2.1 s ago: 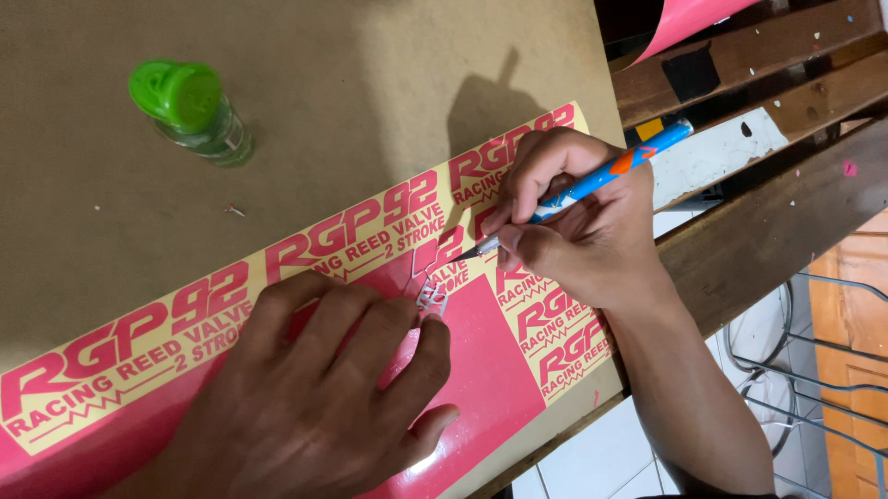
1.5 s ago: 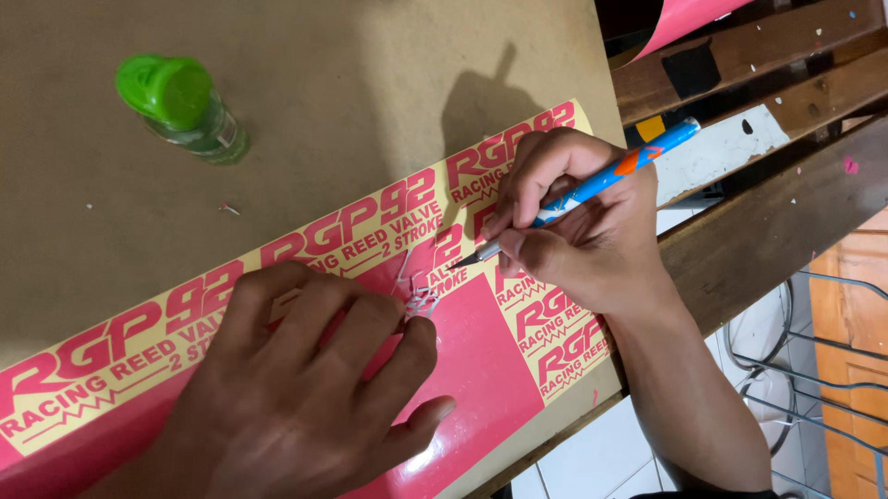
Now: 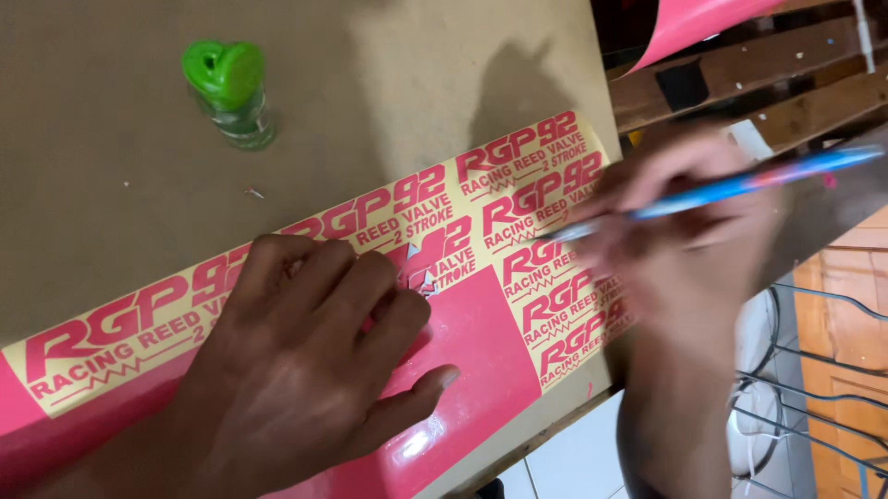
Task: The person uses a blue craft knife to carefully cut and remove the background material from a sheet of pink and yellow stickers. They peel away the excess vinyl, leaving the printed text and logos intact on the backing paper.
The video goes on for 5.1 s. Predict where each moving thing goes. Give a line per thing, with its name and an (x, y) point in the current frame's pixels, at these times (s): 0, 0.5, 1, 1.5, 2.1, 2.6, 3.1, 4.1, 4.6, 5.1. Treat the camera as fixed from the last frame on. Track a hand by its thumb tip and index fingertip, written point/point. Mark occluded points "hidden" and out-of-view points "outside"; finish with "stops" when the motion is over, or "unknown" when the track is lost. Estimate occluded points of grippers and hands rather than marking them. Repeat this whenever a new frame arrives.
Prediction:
blue craft knife: (708, 194) (555, 202) (556, 202) (550, 213) (554, 204) (543, 213) (545, 209) (544, 212) (550, 205) (547, 202)
peeled strip of excess pink vinyl: (418, 280) (408, 272) (411, 275) (411, 273) (410, 273) (407, 275) (408, 281) (401, 284) (402, 268) (402, 270)
left hand: (455, 358)/(395, 323) (445, 352)/(380, 316) (444, 350)/(383, 310) (444, 343)/(379, 310) (444, 343)/(377, 309) (443, 340)/(378, 306) (399, 295)/(370, 310) (375, 292)/(360, 322) (385, 295)/(357, 338) (377, 296)/(356, 335)
right hand: (588, 214)/(633, 196) (497, 221)/(517, 215) (496, 223)/(514, 216) (493, 234)/(511, 227) (494, 227)/(513, 219) (487, 234)/(501, 229) (490, 237)/(505, 226) (488, 237)/(502, 227) (491, 226)/(509, 218) (485, 222)/(506, 216)

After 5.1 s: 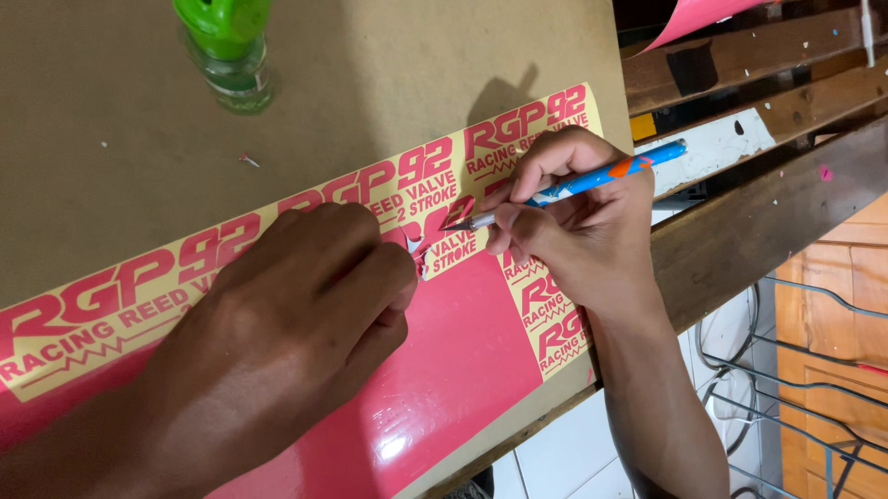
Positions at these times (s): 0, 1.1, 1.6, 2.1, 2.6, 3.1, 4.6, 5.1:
blue craft knife: (569, 187) (583, 201) (554, 220) (555, 218) (551, 219) (545, 222) (623, 195) (534, 210)
peeled strip of excess pink vinyl: (418, 254) (420, 256) (413, 260) (412, 261) (410, 261) (407, 262) (368, 301) (358, 298)
left hand: (390, 280)/(368, 321) (374, 295)/(375, 316) (365, 297)/(364, 319) (364, 297)/(360, 319) (360, 300)/(360, 317) (349, 301)/(357, 315) (305, 331)/(303, 348) (295, 347)/(271, 371)
right hand: (501, 206)/(525, 200) (504, 230)/(544, 212) (481, 248)/(507, 238) (482, 246)/(509, 235) (476, 242)/(503, 235) (471, 245)/(495, 239) (531, 187)/(561, 189) (469, 226)/(490, 225)

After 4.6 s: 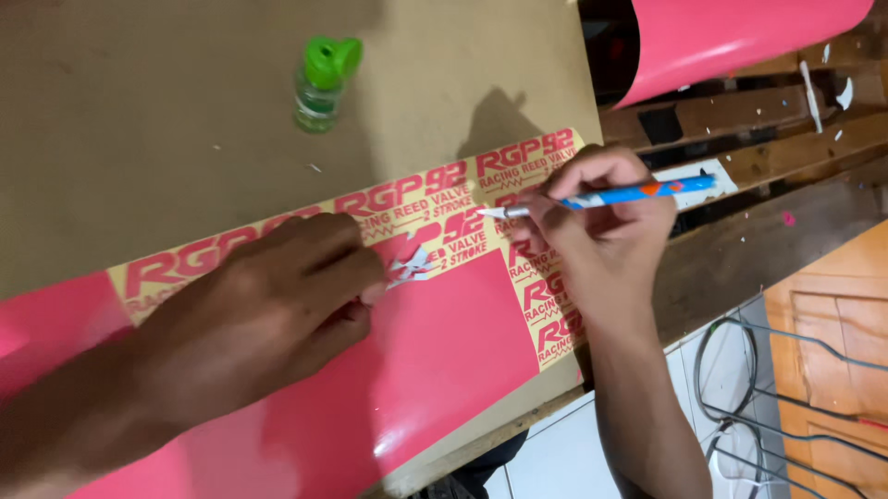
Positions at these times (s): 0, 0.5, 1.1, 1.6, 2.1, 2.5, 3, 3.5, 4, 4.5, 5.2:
blue craft knife: (599, 198) (534, 211) (530, 212) (526, 216) (530, 215) (529, 213) (526, 221) (529, 217) (534, 215) (529, 206) (526, 205)
peeled strip of excess pink vinyl: (408, 268) (401, 265) (403, 262) (402, 261) (403, 261) (400, 258) (399, 260) (399, 258) (393, 260) (392, 258) (398, 252)
left hand: (360, 288)/(358, 299) (349, 302)/(334, 314) (333, 289)/(346, 300) (333, 287)/(348, 295) (337, 284)/(346, 296) (335, 282)/(339, 297) (333, 281)/(343, 296) (331, 279)/(341, 294) (334, 286)/(336, 300) (350, 284)/(356, 282) (346, 250)/(334, 285)
right hand: (532, 193)/(554, 192) (483, 225)/(500, 221) (477, 235)/(496, 224) (477, 235)/(493, 226) (480, 232)/(493, 224) (479, 230)/(491, 223) (473, 237)/(485, 231) (476, 233)/(490, 228) (485, 236)/(496, 228) (476, 211)/(501, 212) (469, 210)/(494, 211)

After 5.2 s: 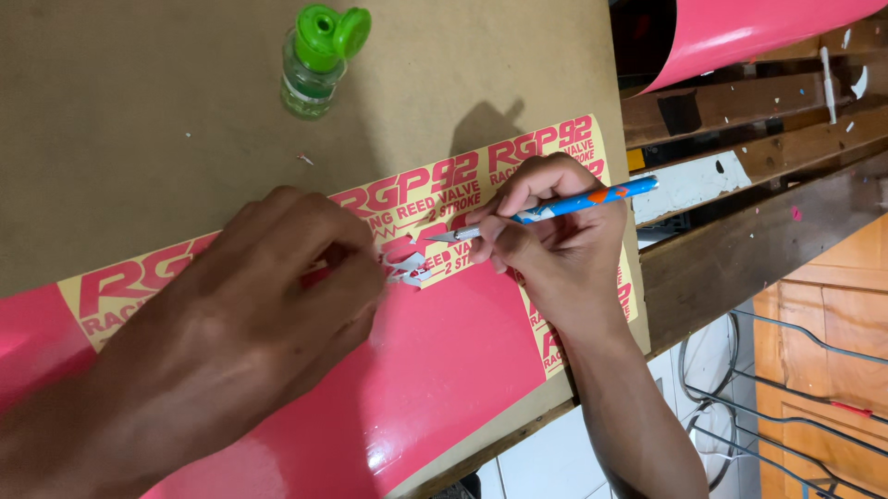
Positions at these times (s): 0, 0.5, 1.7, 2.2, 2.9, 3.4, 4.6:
peeled strip of excess pink vinyl: (405, 269) (406, 267) (427, 260) (421, 266) (423, 268) (418, 271) (404, 268)
left hand: (344, 266)/(331, 309) (316, 251)/(352, 284) (354, 234)/(369, 283) (387, 264)/(383, 310) (387, 258)/(377, 306) (379, 260)/(365, 300) (329, 249)/(347, 308)
right hand: (481, 214)/(511, 217) (481, 215)/(509, 219) (485, 225)/(500, 216) (472, 228)/(498, 226) (478, 228)/(497, 223) (484, 222)/(504, 217) (475, 231)/(496, 225)

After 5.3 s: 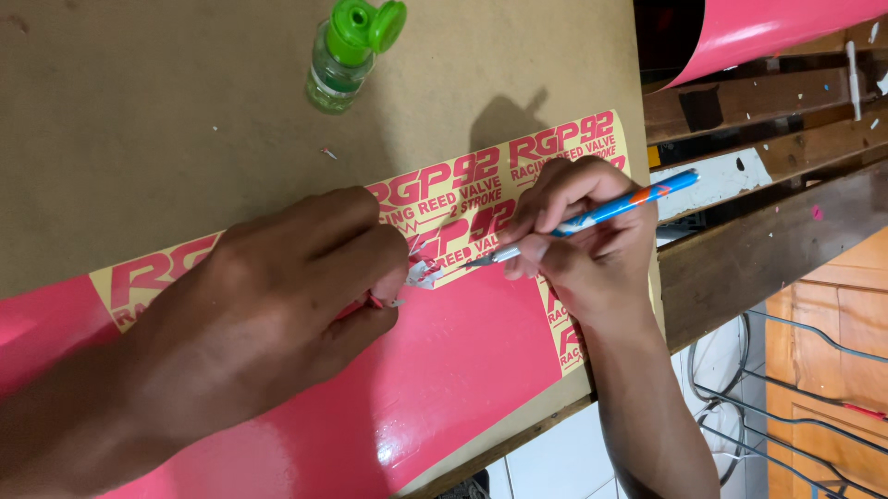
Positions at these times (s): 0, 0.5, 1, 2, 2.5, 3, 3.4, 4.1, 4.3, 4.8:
blue craft knife: (583, 220) (572, 216) (597, 213) (553, 237) (553, 236) (561, 236) (556, 244) (552, 242) (553, 242) (557, 249)
peeled strip of excess pink vinyl: (418, 272) (410, 274) (408, 272) (404, 279) (404, 279) (400, 279) (402, 279) (395, 278) stops
left hand: (379, 273)/(364, 302) (374, 281)/(362, 302) (360, 282)/(342, 310) (353, 290)/(341, 315) (353, 290)/(339, 312) (349, 292)/(335, 311) (347, 287)/(337, 309) (348, 292)/(337, 304) (350, 294)/(337, 302) (343, 293)/(334, 297)
right hand: (509, 248)/(547, 228) (514, 232)/(536, 227) (529, 229)/(558, 223) (488, 244)/(509, 245) (495, 244)/(511, 242) (494, 241)/(522, 244) (491, 260)/(514, 253) (493, 255)/(509, 249) (490, 254)/(511, 249) (494, 268)/(516, 259)

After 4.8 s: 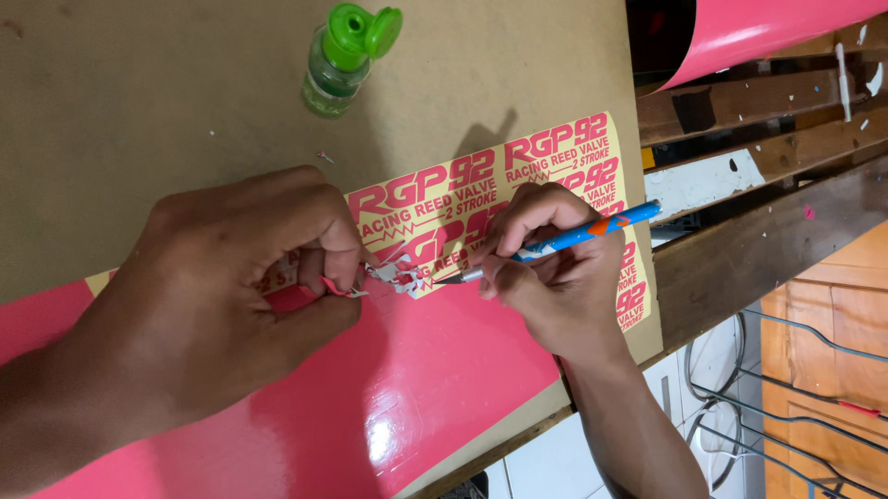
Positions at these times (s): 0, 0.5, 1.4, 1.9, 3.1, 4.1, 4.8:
blue craft knife: (552, 245) (549, 244) (549, 230) (543, 231) (541, 233) (537, 242) (530, 263)
peeled strip of excess pink vinyl: (388, 273) (386, 278) (381, 284) (380, 284) (371, 285) stops
left hand: (341, 290)/(332, 293) (342, 291)/(330, 298) (334, 294)/(315, 308) (341, 293)/(323, 303) (333, 298)/(306, 306) stops
right hand: (491, 265)/(512, 255) (489, 260)/(512, 254) (490, 231)/(513, 234) (485, 232)/(506, 236) (482, 233)/(505, 239) (475, 246)/(500, 246) (463, 274)/(489, 268)

